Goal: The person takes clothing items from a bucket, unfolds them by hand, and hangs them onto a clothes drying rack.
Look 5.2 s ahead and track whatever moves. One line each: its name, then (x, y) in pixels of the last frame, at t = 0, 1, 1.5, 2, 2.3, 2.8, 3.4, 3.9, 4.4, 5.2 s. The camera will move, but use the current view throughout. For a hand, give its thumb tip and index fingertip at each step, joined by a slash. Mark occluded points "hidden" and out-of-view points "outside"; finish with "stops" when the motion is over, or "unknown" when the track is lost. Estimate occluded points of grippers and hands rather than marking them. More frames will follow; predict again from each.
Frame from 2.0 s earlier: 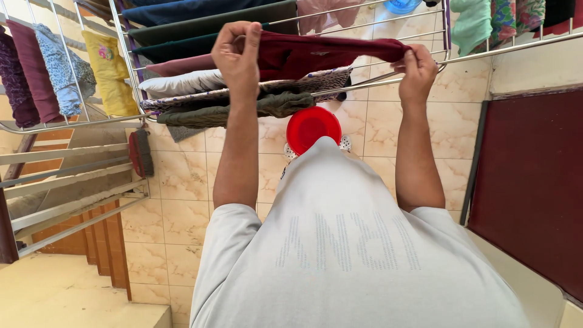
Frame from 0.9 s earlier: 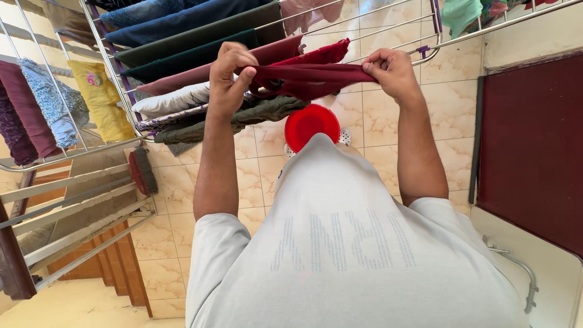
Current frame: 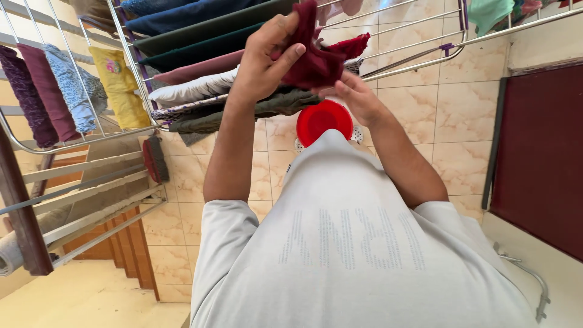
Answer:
small maroon garment: (312, 55) (325, 15) (394, 2) outside outside outside outside outside outside (394, 11)
right hand: (341, 81)/(326, 72) (425, 10)/outside outside outside (445, 8)/(445, 2) (424, 17)/(431, 16) outside outside outside (438, 2)/(436, 3)

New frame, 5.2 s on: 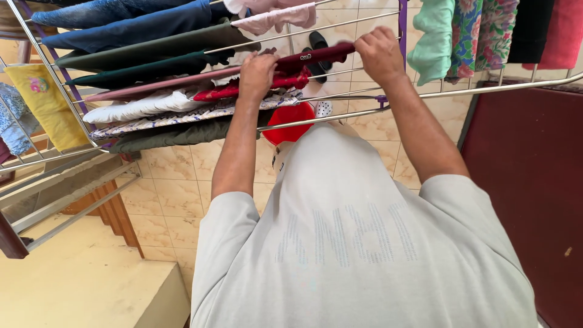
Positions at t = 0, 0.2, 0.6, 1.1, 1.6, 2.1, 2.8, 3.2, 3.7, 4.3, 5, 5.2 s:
small maroon garment: (314, 56) (315, 54) (314, 60) (263, 79) (263, 79) (263, 79) (263, 79) (263, 79) (263, 79) hidden hidden hidden
bright red garment: (232, 89) (232, 89) (232, 89) (232, 89) (215, 116) (247, 105) (272, 99) stops
white garment: (146, 107) (146, 107) (146, 107) (146, 107) (146, 107) (146, 107) (146, 107) (132, 109) (124, 112) (139, 123) (111, 163) (111, 163)
purple floral patterned garment: (196, 115) (196, 115) (196, 115) (196, 115) (196, 115) (196, 115) (196, 115) (196, 115) (196, 115) (196, 115) (194, 132) (197, 142)
left hand: (275, 63)/(278, 57) (269, 66)/(274, 58) (270, 72)/(273, 61) (162, 137)/(164, 134) (143, 140)/(139, 136) (203, 102)/(207, 97) (151, 119)/(146, 114) (95, 129)/(81, 127) (78, 123)/(68, 122) (105, 104)/(99, 104) (125, 139)/(124, 136) (136, 142)/(133, 140)
right hand: (364, 46)/(362, 49) (367, 45)/(366, 45) (363, 60)/(365, 39) (282, 118)/(283, 110) (296, 98)/(294, 96) (329, 79)/(327, 79) (254, 100)/(249, 94) (161, 112)/(167, 100) (174, 100)/(176, 100) (228, 91)/(231, 91) (330, 105)/(331, 102) (354, 94)/(357, 90)

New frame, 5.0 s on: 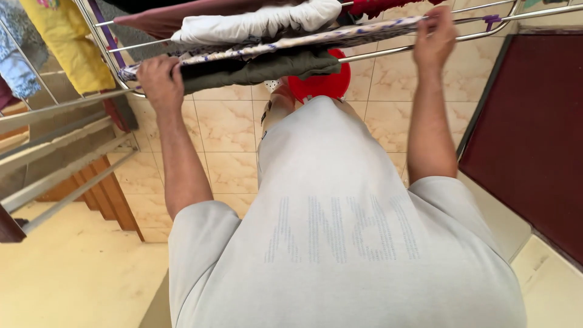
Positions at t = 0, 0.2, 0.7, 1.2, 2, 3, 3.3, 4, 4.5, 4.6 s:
purple floral patterned garment: (282, 45) (309, 41) (263, 51) stops
olive green garment: (251, 70) (251, 70) (251, 70) (241, 73) (231, 86) (233, 91) (234, 88) (252, 63) (280, 58) (291, 55)
left hand: (177, 66)/(177, 61) (195, 68)/(192, 63) (219, 76)/(217, 74) (298, 64)/(291, 60) (285, 73)/(283, 61) (275, 63)/(272, 59) (275, 73)/(276, 66) (147, 77)/(128, 80) (162, 74)/(156, 79) (162, 61)/(156, 69)
right hand: (423, 24)/(430, 17) (457, 6)/outside (330, 56)/(336, 49) (330, 68)/(340, 47) (331, 76)/(339, 46) (320, 73)/(319, 66) (329, 77)/(324, 72) (347, 44)/(352, 40) (392, 14)/(398, 20) (408, 13)/(417, 15)

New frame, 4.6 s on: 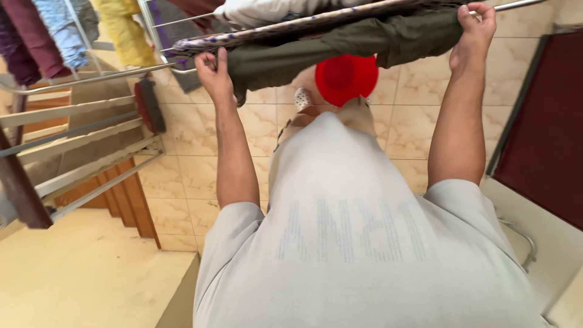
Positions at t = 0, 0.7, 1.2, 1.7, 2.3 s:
left hand: (222, 50)/(215, 58) (253, 46)/(248, 44) (254, 64)/(260, 50) (245, 68)/(219, 71) (233, 59)/(206, 61)
right hand: (462, 8)/(472, 9) (456, 20)/(461, 15) (454, 33)/(447, 29) (515, 19)/(515, 28) (514, 23)/(510, 26)

